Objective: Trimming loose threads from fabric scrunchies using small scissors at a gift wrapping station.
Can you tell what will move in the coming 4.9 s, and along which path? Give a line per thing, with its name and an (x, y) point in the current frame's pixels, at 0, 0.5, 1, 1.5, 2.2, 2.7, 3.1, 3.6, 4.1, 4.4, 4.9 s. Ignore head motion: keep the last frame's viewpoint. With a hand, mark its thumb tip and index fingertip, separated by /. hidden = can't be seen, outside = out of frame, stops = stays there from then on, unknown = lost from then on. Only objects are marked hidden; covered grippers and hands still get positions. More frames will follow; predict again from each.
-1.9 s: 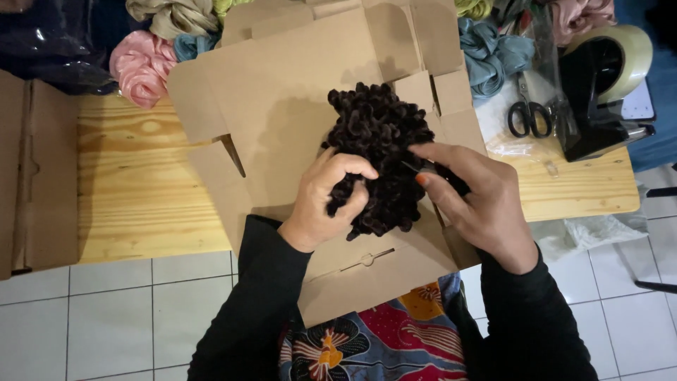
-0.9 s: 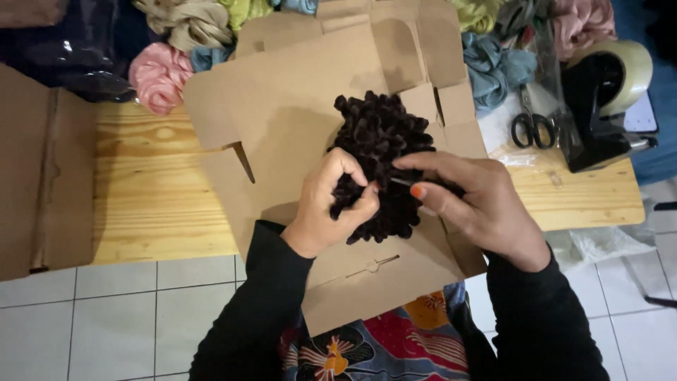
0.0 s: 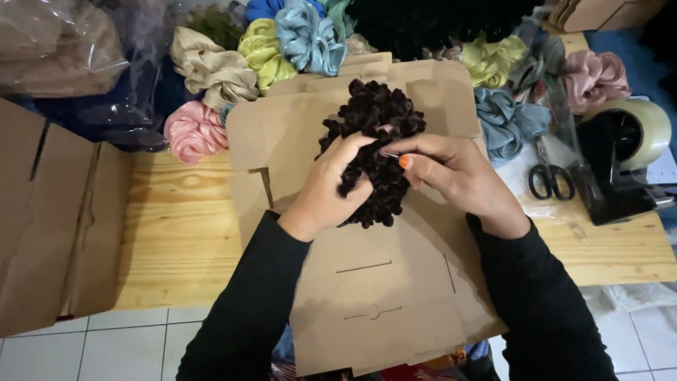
small metal thread snips: (395, 156) (402, 154) (402, 160) (393, 159) (408, 151) (405, 145) (400, 164) (392, 154) (397, 155) (405, 155) (410, 138)
left hand: (365, 178)/(374, 137) (367, 163)/(367, 140) (375, 163)/(359, 146) (378, 168)/(370, 132) (372, 164)/(368, 132) (381, 184)/(366, 173) (376, 161)/(362, 153) (387, 173)/(372, 165) (364, 161)/(361, 151) (358, 158)/(355, 142) (361, 157)/(364, 146)
right hand: (403, 157)/(383, 146) (410, 158)/(393, 152) (411, 163)/(391, 149) (401, 159)/(383, 147) (420, 156)/(401, 145) (417, 151)/(398, 130) (407, 162)/(390, 156) (402, 160)/(389, 147) (403, 157)/(387, 143) (411, 161)/(395, 153) (419, 145)/(408, 123)

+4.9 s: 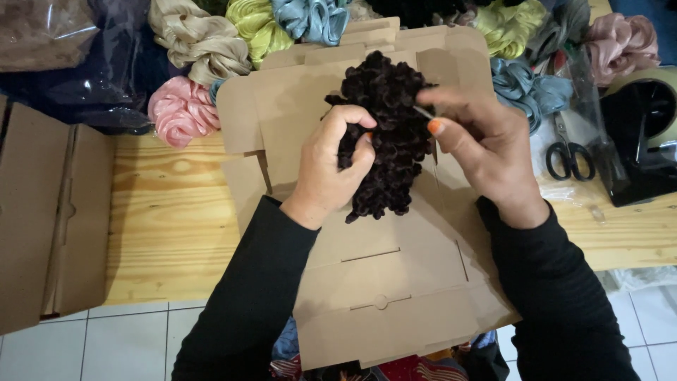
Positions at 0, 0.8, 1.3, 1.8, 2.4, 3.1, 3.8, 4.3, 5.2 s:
small metal thread snips: (424, 113) (412, 140) (413, 123) (406, 127) (400, 141) (413, 121) (413, 123) (409, 128) (406, 127)
left hand: (367, 135)/(371, 123) (357, 138)/(371, 136) (361, 139)/(375, 112) (376, 144)/(386, 139) (394, 146)/(389, 109) (384, 145)/(374, 113) (381, 144)/(373, 143) (375, 143)/(376, 131) (383, 140)/(383, 133)
right hand: (434, 121)/(422, 95) (420, 146)/(407, 130) (425, 128)/(409, 111) (420, 132)/(401, 112) (412, 144)/(396, 128) (424, 126)/(409, 120) (424, 127)/(404, 114) (421, 134)/(403, 116) (417, 141)/(400, 119)

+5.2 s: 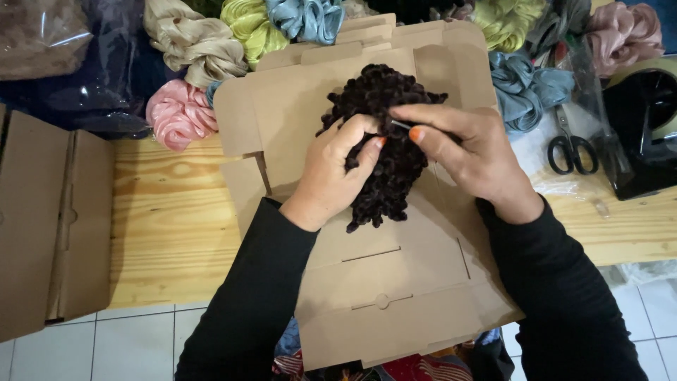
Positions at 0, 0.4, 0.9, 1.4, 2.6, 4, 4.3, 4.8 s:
small metal thread snips: (403, 125) (408, 120) (417, 122) (400, 135) (402, 133) (405, 140) (407, 140) (411, 137)
left hand: (380, 138)/(381, 131) (378, 142)/(382, 135) (387, 143)/(388, 108) (398, 151)/(389, 105) (370, 143)/(356, 132) (365, 131)/(354, 126) (366, 130)/(353, 126) (371, 131)/(355, 130)
right hand: (415, 139)/(396, 117) (421, 124)/(399, 106) (430, 132)/(412, 108) (408, 135)/(389, 132) (411, 132)/(393, 117) (418, 144)/(401, 116) (421, 145)/(399, 113) (420, 142)/(400, 119)

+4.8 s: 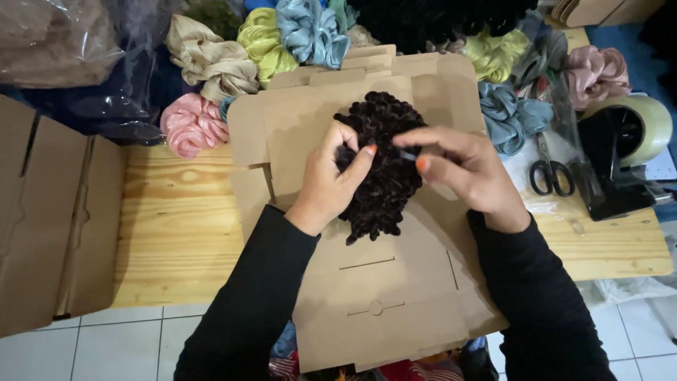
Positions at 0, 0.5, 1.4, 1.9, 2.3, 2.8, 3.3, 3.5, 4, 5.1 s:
small metal thread snips: (409, 156) (403, 163) (403, 152) (416, 152) (425, 153) (422, 152) (412, 149) (413, 149) (418, 150) (418, 155)
left hand: (373, 148)/(357, 146) (374, 150)/(355, 141) (378, 170)/(385, 167) (365, 160)/(365, 166) (379, 161)/(355, 164) (374, 162)/(361, 159) (377, 163)/(396, 151) (373, 165)/(394, 155) (383, 165)/(379, 157) (380, 163)/(386, 153)
right hand: (416, 161)/(400, 139) (413, 162)/(397, 153) (413, 153)/(395, 148) (420, 152)/(404, 146) (431, 159)/(417, 149) (434, 159)/(419, 143) (424, 155)/(404, 142) (427, 153)/(408, 147) (428, 156)/(416, 126) (426, 153)/(414, 151)

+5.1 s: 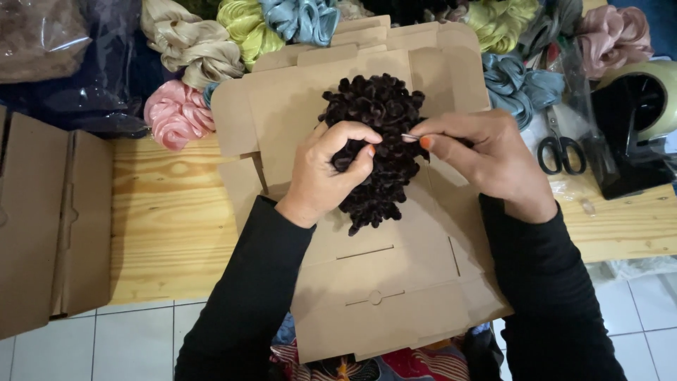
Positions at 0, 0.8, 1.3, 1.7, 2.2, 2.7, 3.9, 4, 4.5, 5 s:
small metal thread snips: (413, 138) (407, 150) (428, 137) (407, 162) (405, 156) (413, 149) (408, 158) (405, 163) (403, 152) (415, 145)
left hand: (373, 148)/(378, 137) (369, 149)/(363, 100) (379, 156)/(374, 137) (377, 152)/(363, 159) (385, 166)/(364, 153) (379, 163)/(363, 158) (372, 157)/(359, 107) (368, 149)/(358, 96) (381, 167)/(369, 138) (375, 165)/(369, 160)
right hand: (421, 136)/(408, 134) (421, 147)/(396, 139) (441, 145)/(419, 124) (417, 163)/(397, 145) (422, 158)/(402, 151) (426, 153)/(407, 151) (415, 156)/(390, 140) (418, 162)/(392, 149) (416, 149)/(393, 147) (434, 149)/(408, 139)

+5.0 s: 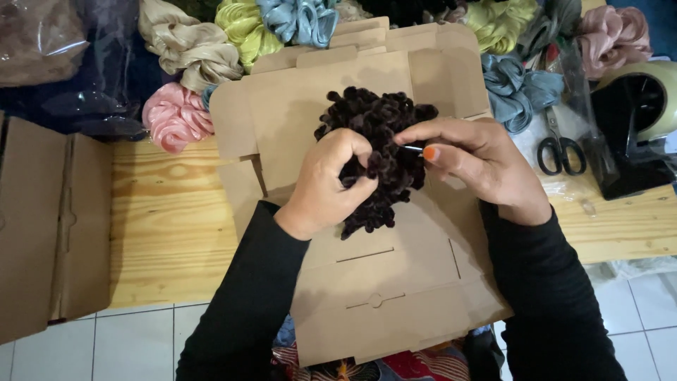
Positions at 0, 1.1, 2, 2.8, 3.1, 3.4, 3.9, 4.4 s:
dark brown ruffled velvet scrunchie: (374, 157) (369, 155) (371, 153) (372, 153) (373, 153) (371, 154) (370, 152) (368, 138)
left hand: (375, 168)/(368, 163) (375, 160)/(356, 165) (375, 159)/(375, 148) (371, 155)/(373, 149) (373, 157)/(373, 151) (373, 157)/(375, 151) (364, 155)/(359, 142) (355, 151)/(361, 130)
right hand: (434, 152)/(407, 142) (425, 151)/(395, 138) (425, 147)/(405, 124) (425, 152)/(404, 139) (422, 150)/(402, 134) (412, 152)/(396, 141) (415, 149)/(397, 142) (427, 154)/(409, 131)

